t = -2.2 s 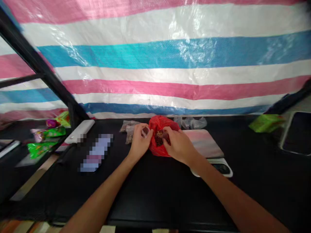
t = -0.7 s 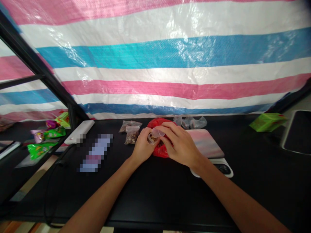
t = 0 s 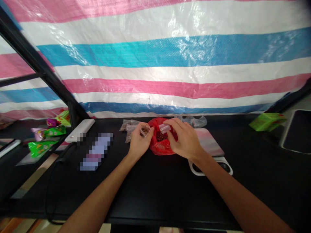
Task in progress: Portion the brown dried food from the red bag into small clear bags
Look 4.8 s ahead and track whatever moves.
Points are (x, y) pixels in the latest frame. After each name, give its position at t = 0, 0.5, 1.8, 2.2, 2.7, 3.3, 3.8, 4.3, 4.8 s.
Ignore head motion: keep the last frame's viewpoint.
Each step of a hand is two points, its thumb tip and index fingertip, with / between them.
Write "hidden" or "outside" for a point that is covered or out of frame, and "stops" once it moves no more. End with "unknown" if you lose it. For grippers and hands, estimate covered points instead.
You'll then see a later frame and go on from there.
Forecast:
small clear zip bag: (145, 132) (147, 136) (149, 134) (152, 137) (151, 137) (142, 130) (146, 134) stops
small clear scoop cup: (165, 129) (163, 136) (159, 131) (155, 134) (156, 133) (163, 130) (163, 136) (162, 137) (162, 134)
left hand: (152, 128)/(149, 129) (157, 140)/(150, 135) (153, 134)/(153, 134) (159, 136)/(156, 132) (160, 135)/(158, 130) (151, 126)/(146, 125) (155, 133)/(149, 132) (153, 139)/(150, 131) (153, 134)/(152, 131)
right hand: (169, 132)/(163, 124) (168, 138)/(163, 133) (162, 136)/(158, 128) (164, 136)/(153, 129) (164, 135)/(156, 128) (166, 134)/(163, 127) (168, 137)/(163, 133) (168, 140)/(161, 137) (166, 137)/(163, 133)

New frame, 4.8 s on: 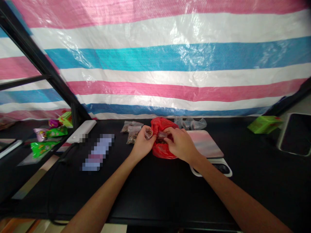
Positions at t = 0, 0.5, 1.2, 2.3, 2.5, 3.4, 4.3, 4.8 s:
small clear zip bag: (148, 133) (153, 139) (147, 134) (155, 139) (172, 131) (204, 144) (195, 136) (172, 138)
left hand: (155, 136)/(153, 132) (158, 138)/(158, 136) (153, 130)/(151, 130) (163, 141)/(157, 127) (164, 143)/(162, 131) (159, 137)/(158, 145) (151, 130)/(151, 140) (151, 130)/(149, 140)
right hand: (166, 138)/(164, 134) (164, 137)/(156, 132) (169, 136)/(162, 130) (163, 140)/(158, 140) (182, 126)/(180, 126) (203, 124)/(201, 127) (191, 140)/(188, 126) (178, 139)/(168, 127)

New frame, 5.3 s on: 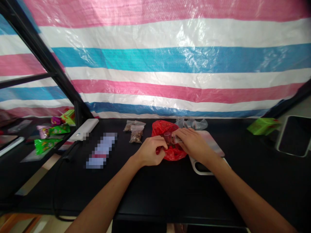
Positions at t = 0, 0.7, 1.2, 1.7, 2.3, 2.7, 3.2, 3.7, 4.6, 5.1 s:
small clear zip bag: (175, 138) (175, 138) (175, 139) (198, 137) (201, 140) (201, 142) (200, 138) (177, 131) (163, 136) (163, 137)
left hand: (163, 151)/(166, 155) (163, 150)/(167, 153) (163, 149)/(167, 152) (164, 150)/(168, 153) (164, 143)/(166, 147) (154, 131)/(159, 131) (155, 133)/(161, 134) (173, 146)/(169, 130) (161, 133)/(160, 127) (159, 132)/(159, 131)
right hand: (180, 140)/(173, 138) (176, 142)/(173, 131) (174, 141)/(172, 137) (196, 142)/(192, 124) (199, 125)/(197, 123) (195, 135)/(195, 129) (195, 141)/(191, 130) (175, 130)/(179, 118) (168, 130)/(168, 130) (166, 131)/(168, 133)

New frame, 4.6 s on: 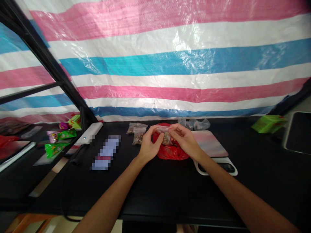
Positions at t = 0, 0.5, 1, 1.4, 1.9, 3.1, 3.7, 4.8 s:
small clear zip bag: (164, 136) (165, 137) (163, 138) (162, 137) (164, 138) (167, 139) (146, 130) (142, 131)
left hand: (163, 134)/(162, 127) (160, 132)/(161, 132) (158, 131)/(159, 132) (158, 130)/(159, 132) (160, 132)/(161, 133) (164, 135)/(164, 137) (140, 123)/(140, 126) (136, 128)/(140, 127)
right hand: (169, 130)/(170, 131) (167, 131)/(169, 133) (167, 131)/(168, 134) (167, 131)/(167, 133) (167, 132)/(167, 133) (166, 134)/(165, 136) (170, 130)/(167, 123) (197, 124)/(195, 123)

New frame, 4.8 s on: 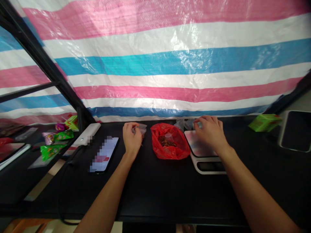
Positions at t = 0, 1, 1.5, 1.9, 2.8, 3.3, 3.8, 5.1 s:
small clear zip bag: (196, 124) (163, 128) (160, 137) (158, 137) (152, 134) (150, 133) hidden (153, 133)
left hand: (135, 129)/(139, 127) (170, 146)/(162, 122) (164, 140)/(164, 131) (161, 137)/(160, 138) unknown
right hand: (195, 124)/(194, 123) (170, 137)/(162, 129) (169, 139)/(163, 137) (171, 137)/(167, 138) (177, 140)/(168, 132) (173, 140)/(166, 136) (176, 141)/(170, 134) (171, 142)/(169, 138)

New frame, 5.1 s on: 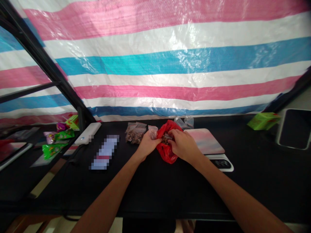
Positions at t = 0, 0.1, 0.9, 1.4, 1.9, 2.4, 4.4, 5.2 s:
small clear scoop cup: (168, 137) (168, 137) (168, 134) (168, 133) (163, 132) (161, 133) (167, 138) (169, 136)
small clear zip bag: (153, 132) (153, 132) (150, 130) (123, 125) (154, 132) (154, 134) hidden (153, 136)
left hand: (163, 139)/(161, 135) (164, 139)/(162, 135) (158, 132)/(155, 127) (127, 122)/(125, 121) (159, 133)/(157, 124) (161, 136)/(159, 129) unknown
right hand: (170, 141)/(169, 136) (170, 141)/(167, 135) (172, 137)/(170, 131) (170, 137)/(169, 131) (167, 137)/(163, 127) (167, 138)/(162, 130) (172, 142)/(166, 138) (172, 140)/(168, 134)

